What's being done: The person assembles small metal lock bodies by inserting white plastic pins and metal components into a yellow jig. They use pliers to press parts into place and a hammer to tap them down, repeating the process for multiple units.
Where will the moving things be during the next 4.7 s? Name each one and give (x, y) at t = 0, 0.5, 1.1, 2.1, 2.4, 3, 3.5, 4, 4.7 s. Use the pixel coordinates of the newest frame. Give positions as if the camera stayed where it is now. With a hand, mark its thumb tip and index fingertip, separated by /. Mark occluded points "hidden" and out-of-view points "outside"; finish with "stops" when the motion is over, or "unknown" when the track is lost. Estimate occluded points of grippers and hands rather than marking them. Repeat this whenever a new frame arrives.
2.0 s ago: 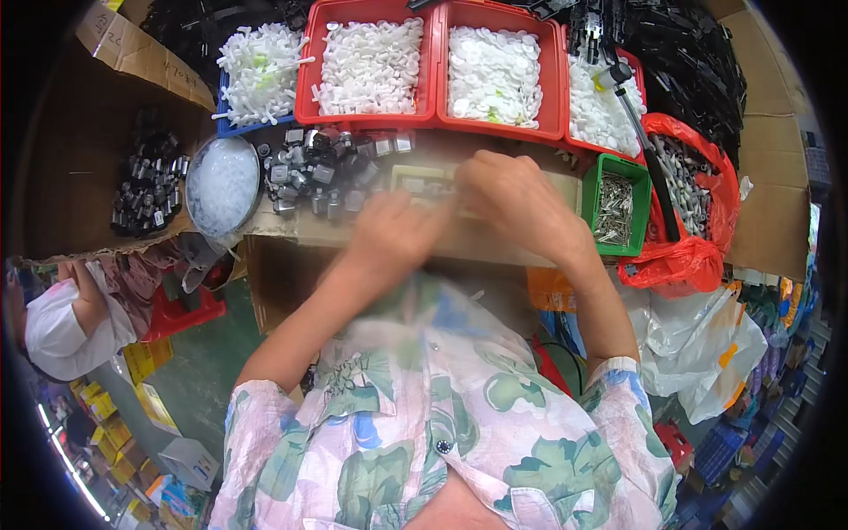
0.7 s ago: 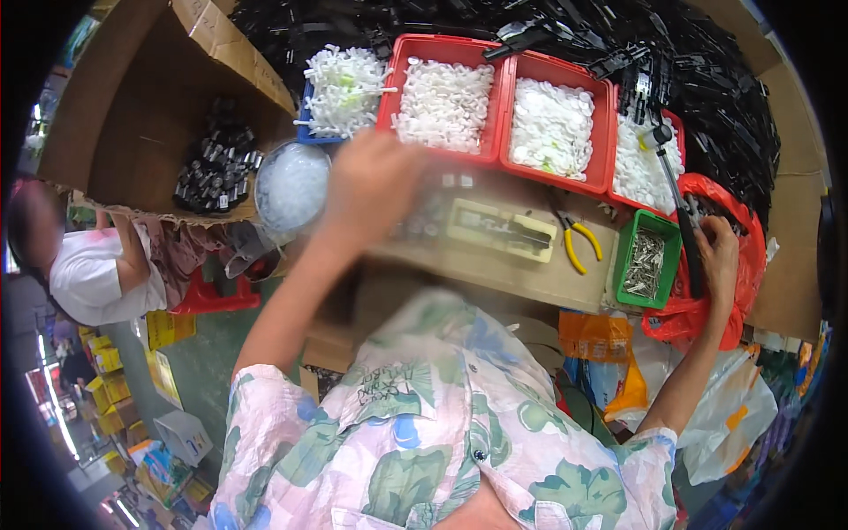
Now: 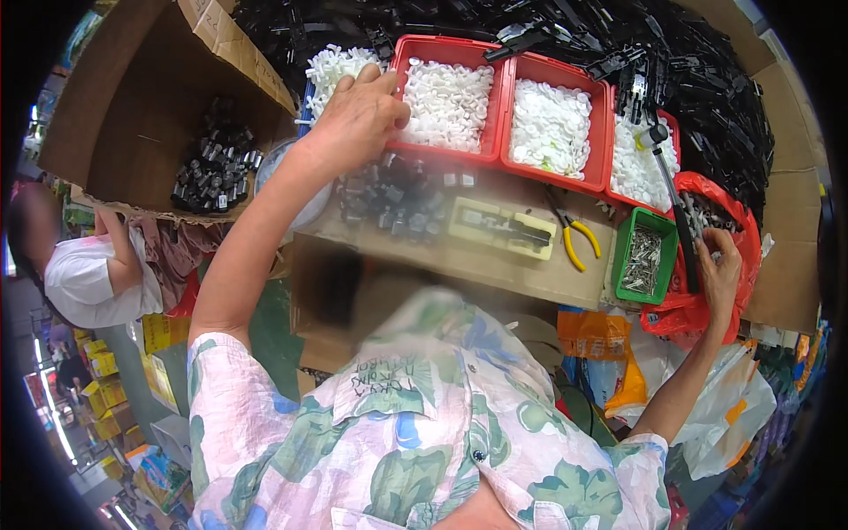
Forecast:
white plastic pin: hidden hidden (473, 167) hidden hidden hidden (476, 224) (488, 228) (514, 226)
grey metal spring piece: (705, 249) (702, 254) (585, 215) (561, 222) (539, 224) (507, 228) (516, 230) (511, 237) (531, 231)
left hand: (388, 130)/(396, 121) (393, 129)/(405, 117) (447, 171)/(452, 150) (281, 196)/(285, 194) (284, 205)/(289, 204) (339, 222)/(337, 206) (448, 232)/(458, 214) (469, 239)/(472, 216) (495, 235)/(505, 214)
right hand: (702, 242)/(706, 234) (700, 250)/(704, 242) (594, 226)/(597, 211) (575, 231)/(576, 217) (552, 230)/(553, 218) (520, 238)/(517, 228) (528, 236)/(521, 228) (527, 238)/(523, 230) (545, 236)/(544, 231)

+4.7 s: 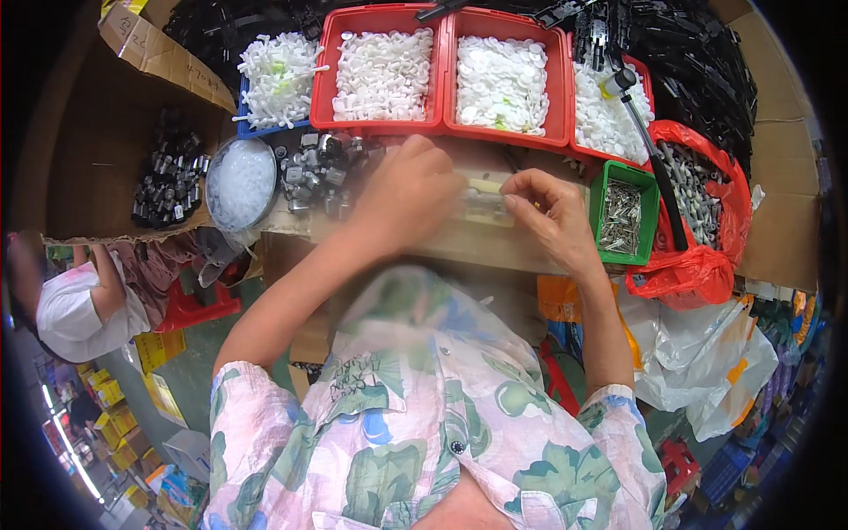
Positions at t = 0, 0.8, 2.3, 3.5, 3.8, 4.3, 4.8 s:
black plastic housing half: (482, 203) (482, 203) (482, 203) (482, 203) (482, 203) (468, 195) (453, 188)
black plastic cover strip: hidden hidden (524, 187) (525, 183) (518, 188) (500, 186) (456, 184)
left hand: (453, 206)/(461, 182) (461, 205)/(467, 192) (464, 203)/(470, 178) (463, 202)/(467, 193) (461, 203)/(464, 194) (454, 191)/(456, 163) (408, 167)/(410, 155)
right hand: (508, 201)/(507, 196) (504, 204)/(518, 200) (521, 205)/(525, 182) (512, 205)/(518, 194) (508, 210)/(519, 195) (512, 213)/(522, 191) (485, 207)/(494, 175)

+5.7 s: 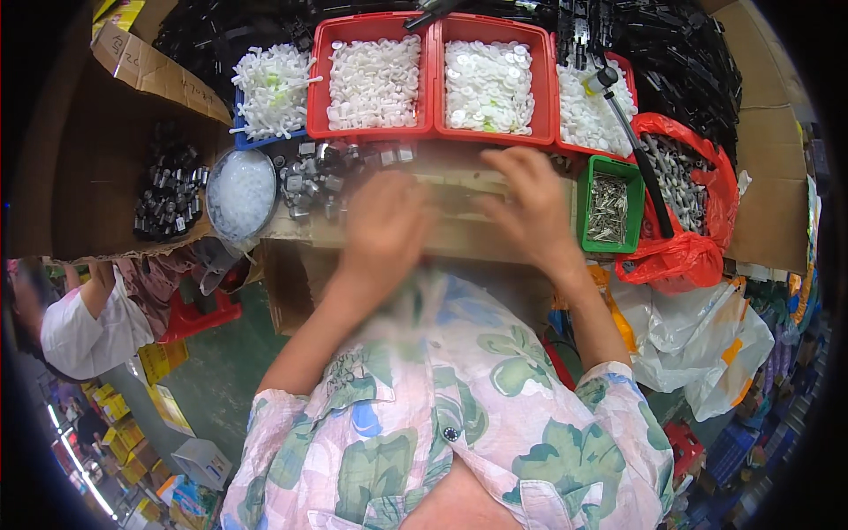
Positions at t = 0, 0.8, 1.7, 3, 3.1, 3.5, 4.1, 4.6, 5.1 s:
small hammer with black handle: (639, 148) (553, 226) (565, 238) (516, 221) (522, 220) (574, 187) (633, 137) stops
yellow-handled pliers: hidden (531, 194) (531, 194) (531, 194) (531, 194) (531, 194) (531, 194) (535, 195) (516, 214)
black plastic housing half: (453, 199) (478, 199) (482, 204) hidden hidden (476, 200) (401, 177) (416, 196) (452, 209)
black plastic cover strip: (453, 196) hidden (482, 202) hidden hidden (476, 197) (401, 173) (417, 194) (452, 207)
left hand: (428, 218)/(427, 185) (447, 217)/(453, 192) (451, 217)/(455, 191) (451, 247)/(457, 218) (437, 242)/(443, 217) (434, 225)/(448, 199) (425, 195)/(417, 160) (430, 210)/(420, 191) (454, 231)/(446, 199)
right hand: (490, 192)/(499, 160) (538, 220)/(541, 202) (536, 230)/(539, 196) (495, 210)/(489, 176) (503, 215)/(496, 180) (556, 178)/(558, 153) (574, 177)/(582, 154) (547, 206)/(547, 199) (530, 233)/(519, 212)

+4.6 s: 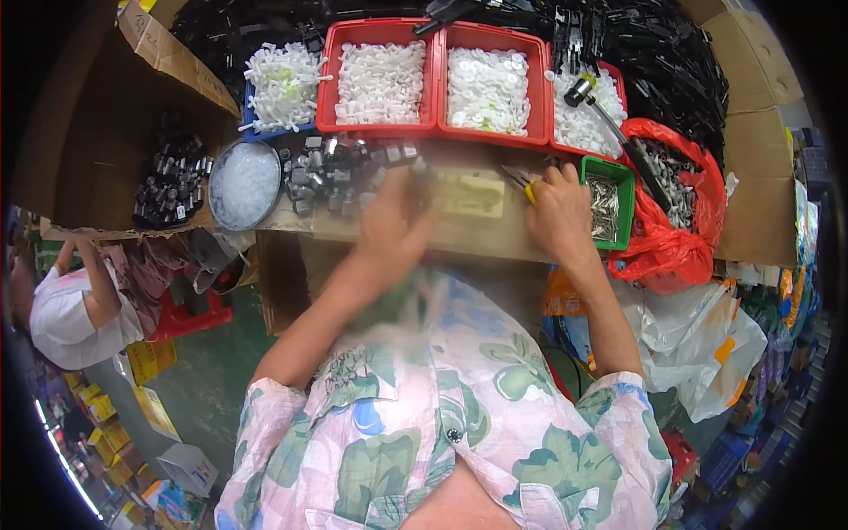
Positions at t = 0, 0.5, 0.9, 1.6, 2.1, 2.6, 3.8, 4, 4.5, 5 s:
yellow-handled pliers: (530, 189) (514, 201) (507, 222) (535, 181) (517, 173) (529, 176) stops
black plastic housing half: (417, 189) (451, 202) (452, 207) (312, 275) hidden hidden hidden hidden hidden hidden
black plastic cover strip: (417, 188) (451, 201) (452, 206) hidden hidden hidden hidden hidden hidden hidden
black plastic housing half: hidden hidden hidden hidden hidden outside (448, 187) (449, 189) (424, 195) (417, 186)
small chrome cap: hidden hidden hidden hidden hidden hidden (380, 204) (380, 203) (396, 208) (402, 188)
left hand: (430, 204)/(420, 185) (453, 224)/(446, 193) (459, 214)/(453, 225) (318, 283)/(301, 283) (395, 225)/(382, 199) (397, 230)/(390, 212) (375, 207)/(375, 194) (377, 210)/(374, 192) (389, 212)/(388, 192) (395, 202)/(388, 188)
right hand: (540, 205)/(540, 199) (525, 227)/(515, 207) (514, 240)/(514, 235) (539, 207)/(538, 185) (526, 192)/(534, 169) outside (458, 188)/(457, 177) (456, 189)/(457, 180) (448, 204)/(444, 186) (431, 196)/(430, 173)

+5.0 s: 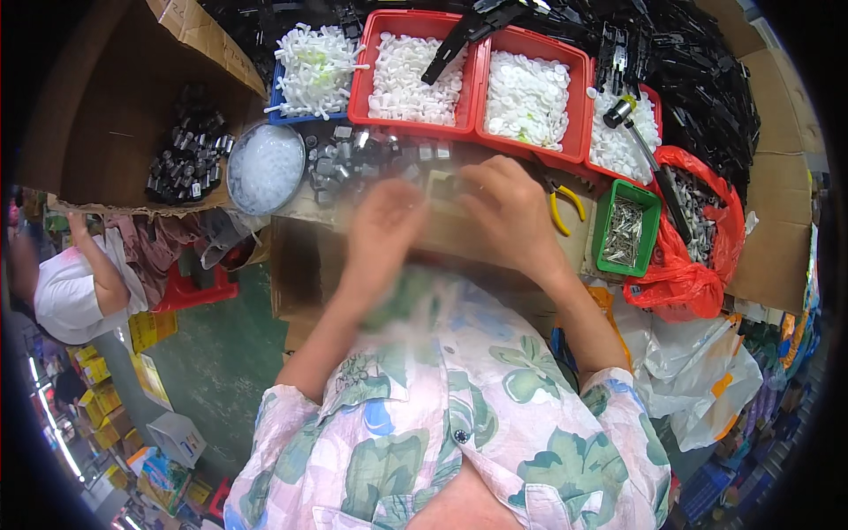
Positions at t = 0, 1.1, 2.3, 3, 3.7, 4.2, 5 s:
black plastic housing half: (448, 189) (486, 202) (490, 202) hidden hidden hidden hidden
small white plastic wheel part: hidden hidden hidden (499, 150) (505, 161) (495, 193) (468, 196)
small metal pin: hidden hidden (628, 231) (517, 147) (511, 158) (498, 193) hidden
left hand: (425, 205)/(418, 189) (434, 214)/(443, 186) (451, 77)/(448, 70) (488, 145)/(490, 134) (485, 158)/(489, 145) (488, 202)/(492, 180) (453, 220)/(464, 200)
right hand: (462, 202)/(464, 179) (530, 206)/(532, 181) (617, 212)/(621, 210) (520, 145)/(522, 144) (513, 162)/(521, 156) (503, 200)/(507, 190) (483, 198)/(485, 190)

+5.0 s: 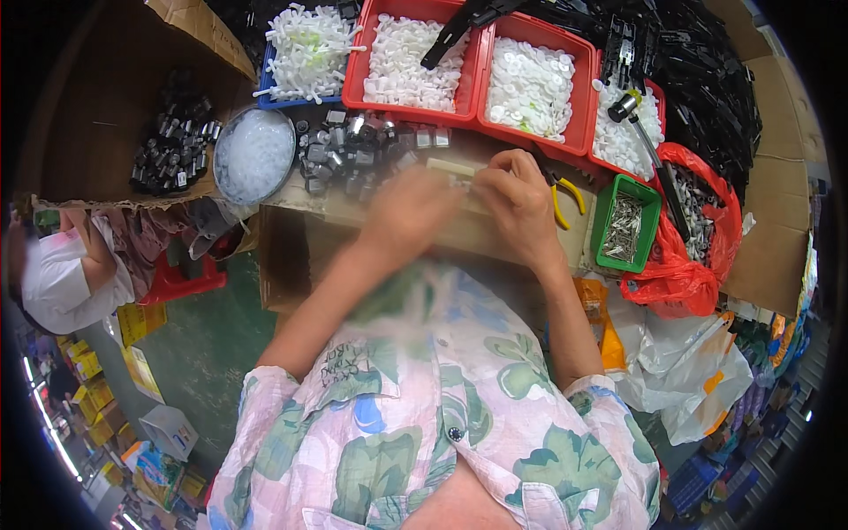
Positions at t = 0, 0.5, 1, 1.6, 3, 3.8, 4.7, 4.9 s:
black plastic housing half: hidden hidden hidden (487, 193) (517, 198) hidden hidden hidden
small white plastic wheel part: (464, 185) (458, 183) hidden hidden (535, 150) (535, 159) (515, 179) (507, 182)
small metal pin: hidden hidden hidden hidden (543, 158) (541, 167) (518, 183) hidden
left hand: (448, 210)/(460, 190) (444, 213)/(455, 191) (449, 212)/(456, 193) (456, 207)/(457, 190) (530, 147)/(531, 144) (520, 161)/(523, 150) (505, 177)/(506, 176) (495, 187)/(495, 185)
right hand: (479, 188)/(482, 179) (474, 189)/(475, 179) (477, 190)/(481, 180) (517, 185)/(520, 175) (550, 168)/(555, 157) (546, 179)/(551, 167) (522, 196)/(535, 184) (512, 197)/(522, 190)

